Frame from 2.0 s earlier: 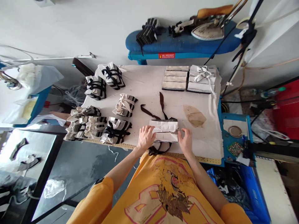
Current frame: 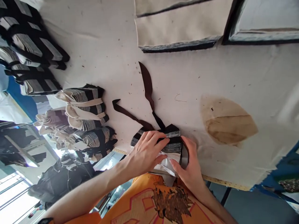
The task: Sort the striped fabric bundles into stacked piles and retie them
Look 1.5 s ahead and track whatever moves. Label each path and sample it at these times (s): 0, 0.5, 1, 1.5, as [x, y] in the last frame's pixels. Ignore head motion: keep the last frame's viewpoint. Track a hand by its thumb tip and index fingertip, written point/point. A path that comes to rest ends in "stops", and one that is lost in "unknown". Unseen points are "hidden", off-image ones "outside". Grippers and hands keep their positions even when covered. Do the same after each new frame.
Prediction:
right hand: [173, 156]/[182, 137] [172, 153]/[181, 135] [172, 154]/[180, 136] [169, 154]/[172, 138]

